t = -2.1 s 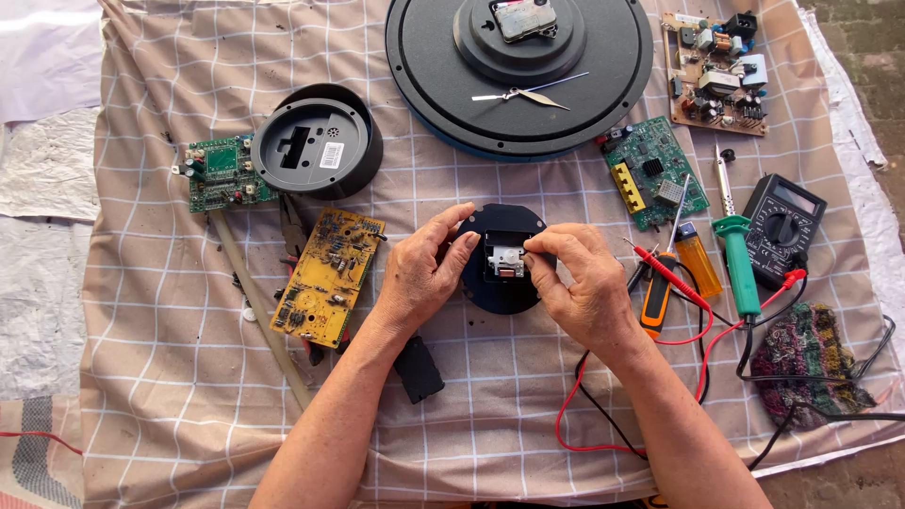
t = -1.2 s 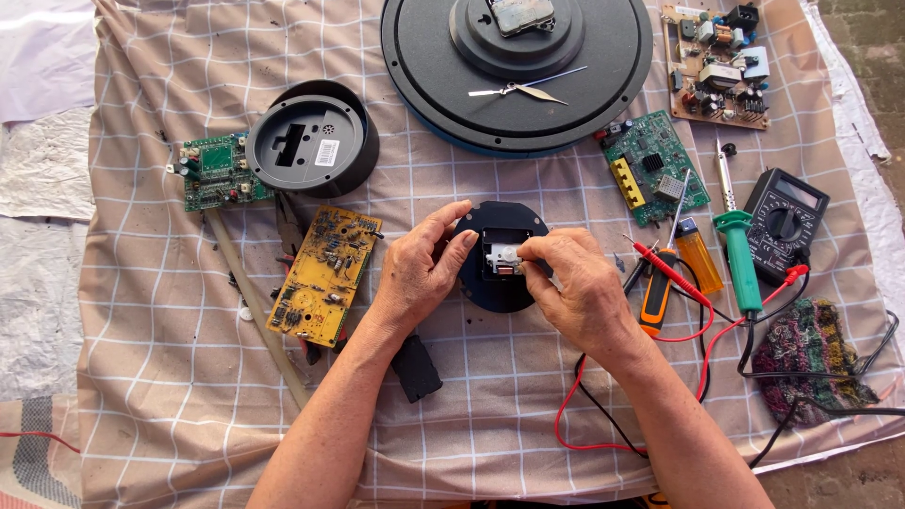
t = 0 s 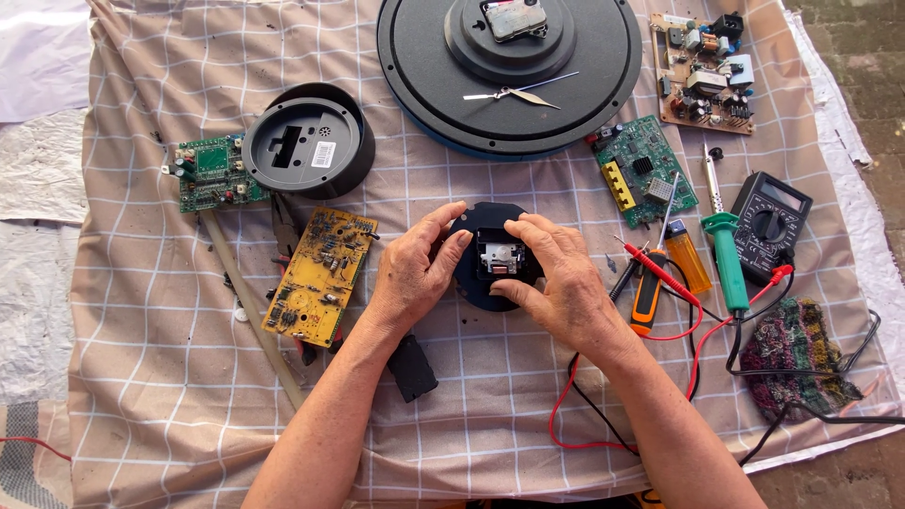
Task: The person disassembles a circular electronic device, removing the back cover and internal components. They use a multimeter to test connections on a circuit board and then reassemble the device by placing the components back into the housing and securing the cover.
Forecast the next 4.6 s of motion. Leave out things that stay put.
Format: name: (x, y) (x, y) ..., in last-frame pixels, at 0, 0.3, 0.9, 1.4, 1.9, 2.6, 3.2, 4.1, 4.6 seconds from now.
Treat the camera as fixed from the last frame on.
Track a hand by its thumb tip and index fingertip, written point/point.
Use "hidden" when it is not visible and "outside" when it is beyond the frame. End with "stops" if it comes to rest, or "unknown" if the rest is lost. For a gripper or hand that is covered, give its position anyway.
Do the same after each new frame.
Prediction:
round dark plate with clock movement: (496, 256) (497, 256) (482, 245) (484, 233) (410, 208) (412, 215) stops
small gray square movement cover: (515, 17) (515, 17) (515, 17) (515, 17) (515, 17) (505, 21) (505, 15) (530, 220) (530, 193)
left hand: (465, 234)/(464, 204) (465, 233)/(462, 203) (443, 216)/(442, 190) (410, 229)/(424, 210) (470, 266)/(482, 264) (493, 271)/(491, 261) (493, 271)/(492, 259) (494, 265)/(495, 254) (494, 262)/(494, 254)
right hand: (494, 285)/(508, 222) (496, 284)/(508, 224) (530, 237)/(524, 214) (528, 234)/(528, 221) (457, 205)/(462, 197) (510, 51)/outside (514, 38)/(500, 2) (533, 250)/(518, 201) (530, 216)/(517, 178)

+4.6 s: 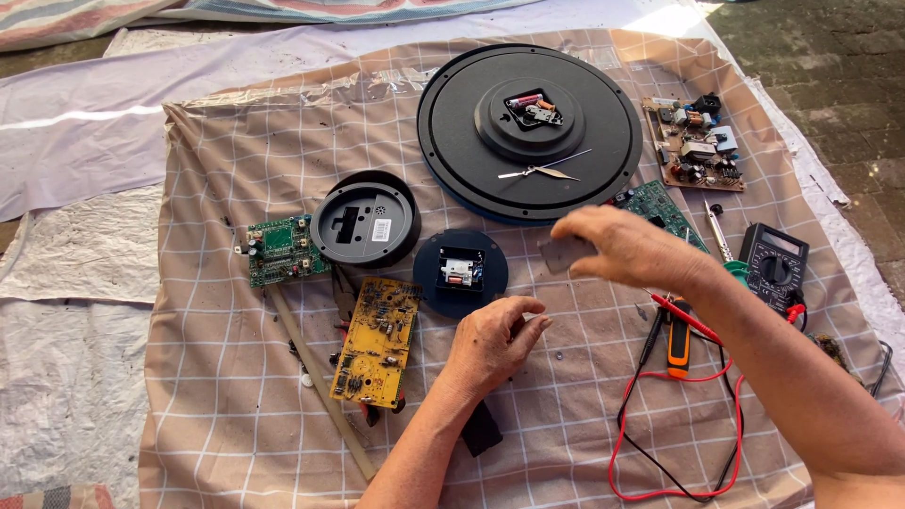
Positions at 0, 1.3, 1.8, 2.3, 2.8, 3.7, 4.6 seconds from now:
round dark back cover with slot: (362, 223) (362, 223) (362, 223) (362, 223) (337, 197) (586, 281) (598, 299)
small gray square movement cover: (564, 252) (526, 108) (524, 109) (536, 110) stops
left hand: (544, 315)/(543, 307) (544, 323)/(538, 312) (544, 323)/(538, 312) (543, 318)/(539, 312) (529, 325)/(518, 330) (545, 308)/(552, 304) (460, 321)/(458, 306)
right hand: (568, 271)/(553, 240) (535, 125)/(518, 102) (527, 121)/(519, 108) (394, 235)/(401, 223) (345, 233)/(343, 219) (624, 307)/(618, 291) (640, 321)/(638, 293)

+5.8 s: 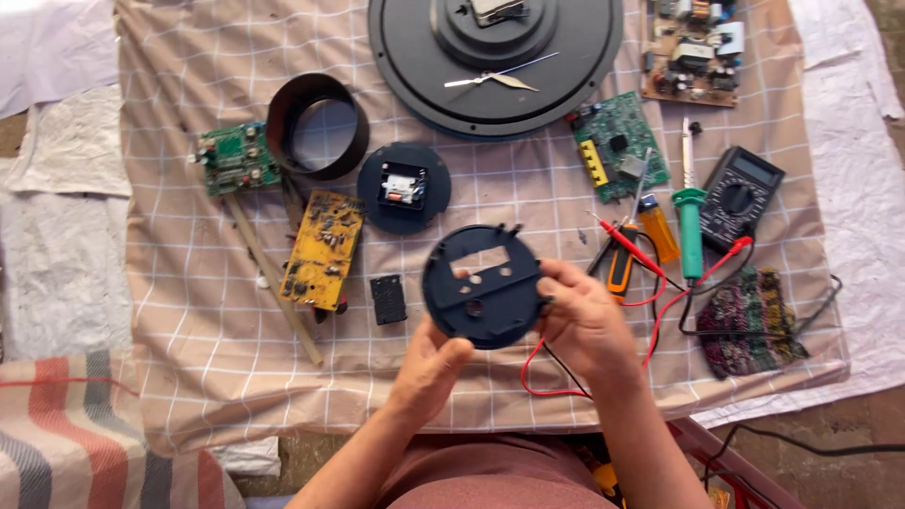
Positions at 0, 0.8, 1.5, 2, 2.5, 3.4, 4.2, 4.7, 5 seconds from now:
round dark back cover with slot: (482, 286) (381, 298) (320, 302) (387, 329) (394, 328) (497, 317) (512, 297) stops
tiny metal part: hidden (581, 232) (571, 243) (539, 278) (506, 314) (555, 334) (551, 320) stops
left hand: (464, 346)/(464, 283) (367, 307)/(368, 277) (298, 311)/(302, 279) (370, 334)/(378, 305) (379, 334)/(387, 303) (494, 337)/(486, 306) (420, 331)/(374, 279) (439, 232)/(363, 155) (437, 226)/(375, 151)
right hand: (543, 285)/(530, 267) (589, 241)/(588, 231) (576, 244)/(577, 239) (498, 313)/(492, 289) (507, 323)/(500, 295) (567, 329)/(565, 323) stops

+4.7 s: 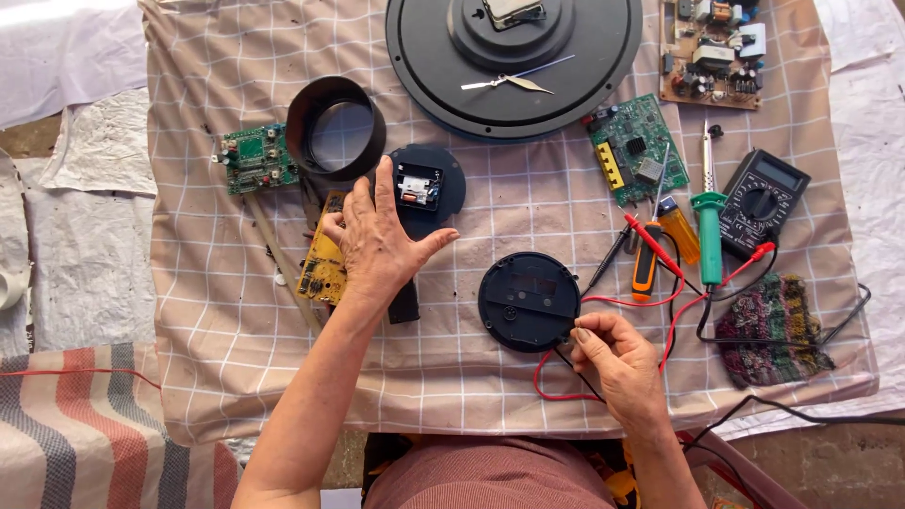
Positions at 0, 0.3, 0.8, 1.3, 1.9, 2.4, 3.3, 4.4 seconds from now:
round dark plate with clock movement: (421, 188) (421, 186) (392, 140) (446, 194) (441, 186) stops
round dark back cover with slot: (529, 301) (529, 301) (529, 301) (529, 301) (529, 301) (529, 301) (526, 294) (508, 294)
tiny metal part: (574, 328) (574, 330) (577, 331) (578, 332) (581, 323) (583, 322) (700, 321) (673, 319)
left hand: (457, 235)/(384, 158) (455, 229)/(395, 154) (435, 207)/(333, 75) (481, 247)/(422, 145) (475, 236)/(425, 152) (518, 314)/(510, 268) (503, 306)/(494, 301) (482, 316)/(471, 312)
right hand: (579, 332)/(579, 324) (579, 333)/(577, 325) (582, 334)/(579, 328) (582, 333)/(581, 326) (583, 325)/(581, 321) (583, 324)/(582, 320) (699, 324)/(703, 319) (673, 318)/(671, 309)

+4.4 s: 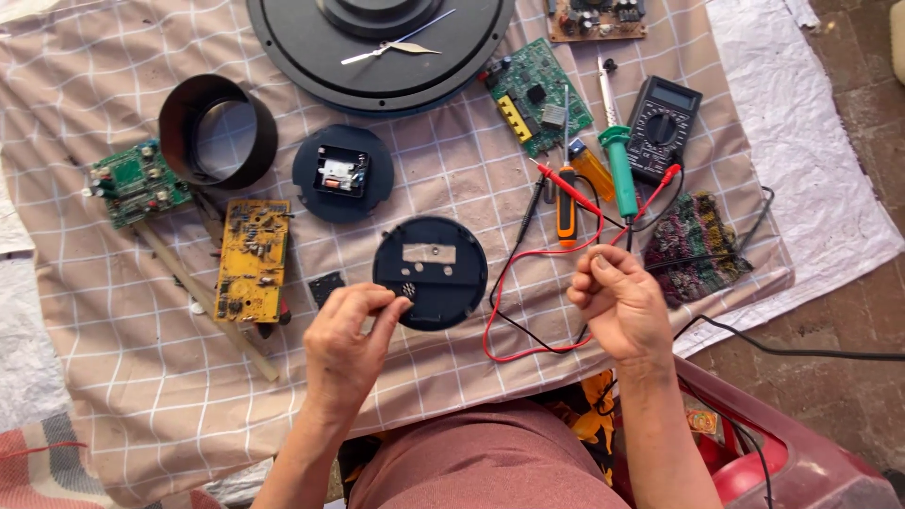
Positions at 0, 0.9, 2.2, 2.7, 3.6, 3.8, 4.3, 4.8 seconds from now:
round dark back cover with slot: (430, 271) (448, 273) stops
yellow circuit board: (253, 260) (253, 260) (253, 260) (253, 260) (253, 260) (253, 260) (249, 249) (267, 273)
tiny metal part: (594, 259) (560, 283) (522, 215) (461, 160) (439, 167) stops
left hand: (404, 299)/(392, 298) (430, 296)/(418, 296) (398, 328)/(386, 314) (325, 355)/(315, 345) (314, 347)/(305, 339) (285, 343)/(270, 333) (286, 290)/(204, 266) (293, 311)/(227, 289)
right hand: (595, 257)/(592, 250) (568, 280)/(567, 274) (517, 217)/(514, 200) (453, 158)/(449, 145) (443, 149)/(431, 135) (467, 171)/(467, 157) (519, 249)/(516, 236) (545, 260)/(542, 248)

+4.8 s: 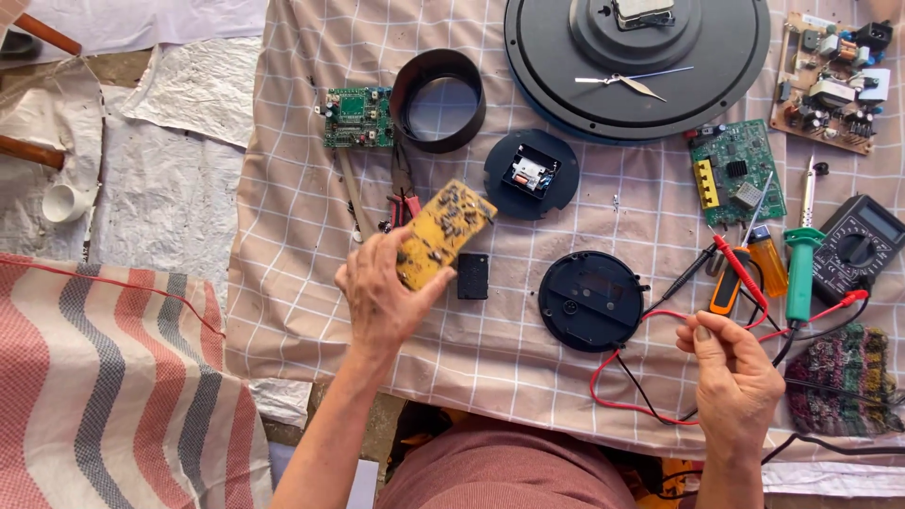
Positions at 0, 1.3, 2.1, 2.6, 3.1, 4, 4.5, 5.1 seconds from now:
yellow circuit board: (441, 233) (392, 219) (389, 202) (374, 196) (397, 198) (399, 216) stops
red and black multimeter test leads: (665, 332) (665, 332) (665, 332) (665, 332) (665, 332) (665, 332) (691, 352) (745, 374)
pliers with red and black handles: (403, 198) (403, 198) (403, 198) (385, 215) (409, 235) (418, 233) stops
left hand: (450, 275)/(406, 233) (418, 254)/(366, 232) (438, 276)/(407, 213) (391, 261)/(380, 204) (419, 276)/(409, 220) (543, 314)/(530, 270) (612, 357)/(607, 259) (609, 348)/(607, 253)
right hand: (702, 328)/(702, 316) (697, 341)/(698, 329) (697, 346)/(697, 332) (704, 350)/(702, 339) (692, 370)/(694, 358) (599, 390)/(625, 351) (670, 395)/(673, 358) (815, 419)/(809, 400)

